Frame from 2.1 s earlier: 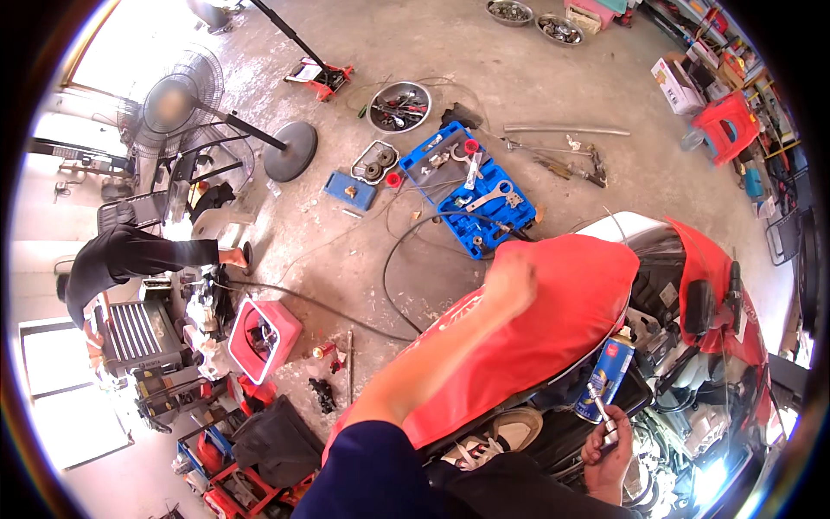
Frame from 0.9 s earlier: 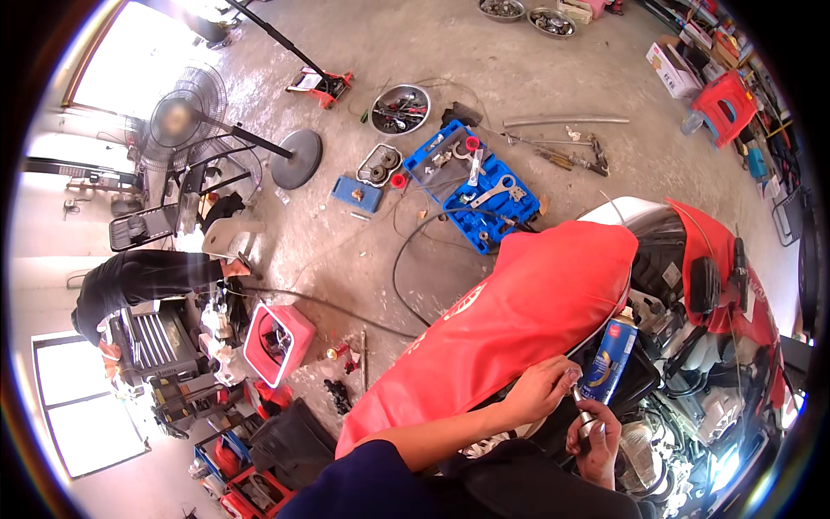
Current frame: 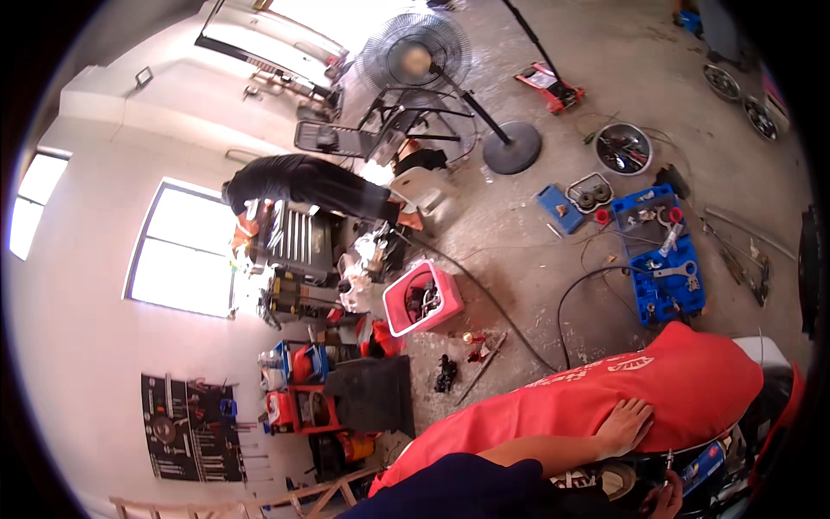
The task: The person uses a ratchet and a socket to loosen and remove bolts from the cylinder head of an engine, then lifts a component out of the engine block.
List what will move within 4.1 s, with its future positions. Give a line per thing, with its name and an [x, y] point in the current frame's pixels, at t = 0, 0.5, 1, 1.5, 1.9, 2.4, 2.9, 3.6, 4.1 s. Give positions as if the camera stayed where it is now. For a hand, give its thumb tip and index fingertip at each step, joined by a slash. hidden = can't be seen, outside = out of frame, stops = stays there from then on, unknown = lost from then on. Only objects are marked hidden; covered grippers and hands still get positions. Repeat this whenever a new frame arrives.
chrome ratchet with extension and socket: [669, 477] [670, 465] outside hidden hidden outside outside outside hidden
left hand: [646, 422]/[648, 410] [641, 426]/[644, 415] [637, 398]/[633, 385] [714, 368]/[713, 351] unknown
right hand: [667, 484]/[664, 472] [676, 467]/[673, 455] outside unknown

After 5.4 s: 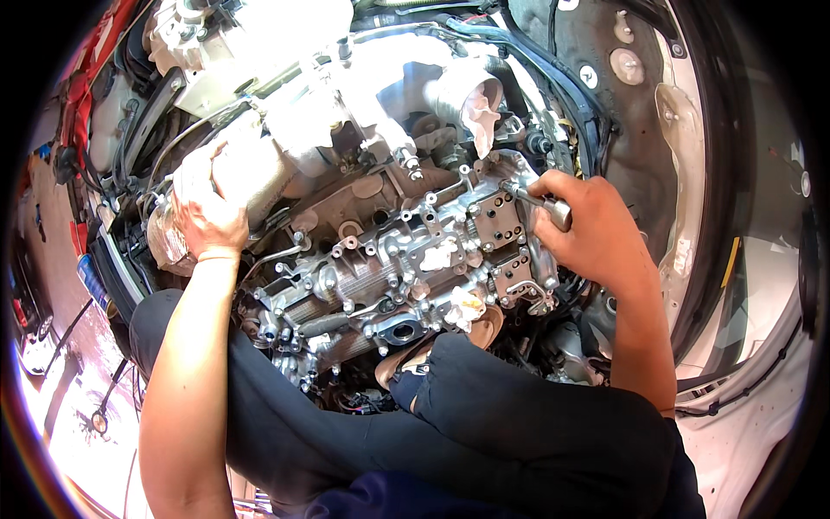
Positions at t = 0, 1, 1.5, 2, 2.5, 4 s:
chrome ratchet with extension and socket: [552, 210] [536, 238] [532, 244] [523, 236] [464, 298] [525, 250]
left hand: [218, 160]/[218, 140] [222, 161]/[223, 142] [219, 164]/[222, 142] [216, 165]/[214, 146] [469, 346]/[435, 333] [475, 220]/[494, 201]
right hand: [540, 214]/[541, 198] [500, 241]/[500, 227] [490, 241]/[488, 242] [485, 241]/[498, 254] [530, 184]/[509, 213] [513, 269]/[514, 219]

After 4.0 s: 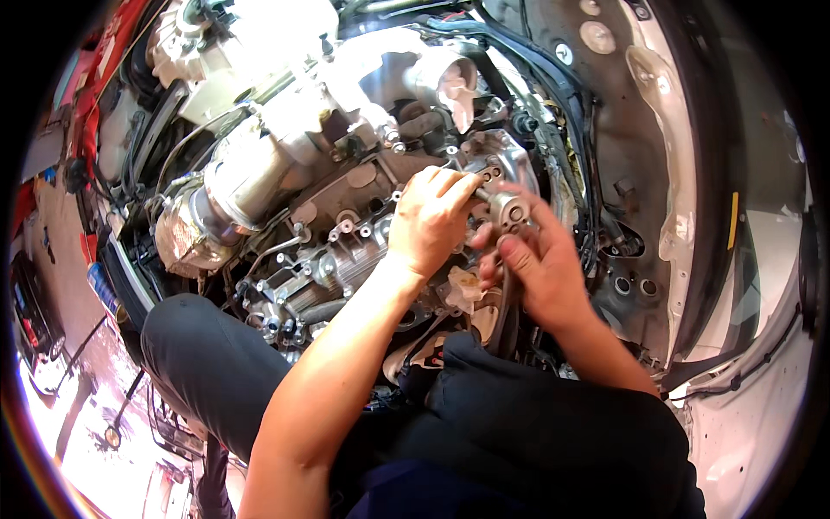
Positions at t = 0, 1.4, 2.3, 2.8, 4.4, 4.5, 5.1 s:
chrome ratchet with extension and socket: [510, 218] [475, 215] [585, 204] [539, 194] [560, 244] [560, 244] [556, 259]
left hand: [463, 200]/[478, 178] [444, 208]/[432, 188] [471, 207]/[459, 168] [474, 207]/[462, 170] [446, 192]/[456, 178] [447, 191]/[456, 178] [425, 194]/[445, 169]
right hand: [499, 235]/[497, 191] [459, 215]/[457, 197] [589, 202]/[549, 188] [550, 190]/[507, 176] [568, 253]/[538, 222] [566, 251]/[536, 222] [560, 272]/[528, 235]

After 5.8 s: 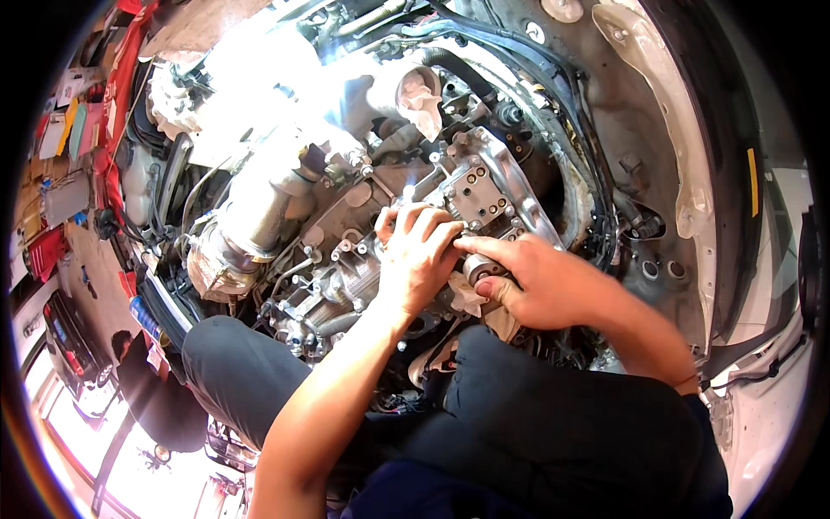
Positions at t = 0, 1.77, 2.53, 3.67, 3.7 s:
chrome ratchet with extension and socket: [484, 271] [519, 195] [528, 191] [534, 220] [538, 222]
left hand: [453, 246]/[460, 226] [464, 202]/[453, 192] [465, 196]/[454, 184] [456, 208]/[450, 198] [456, 210]/[451, 199]
right hand: [482, 286]/[463, 242] [528, 211]/[522, 180] [541, 202]/[532, 174] [529, 241]/[522, 209] [530, 242]/[524, 211]

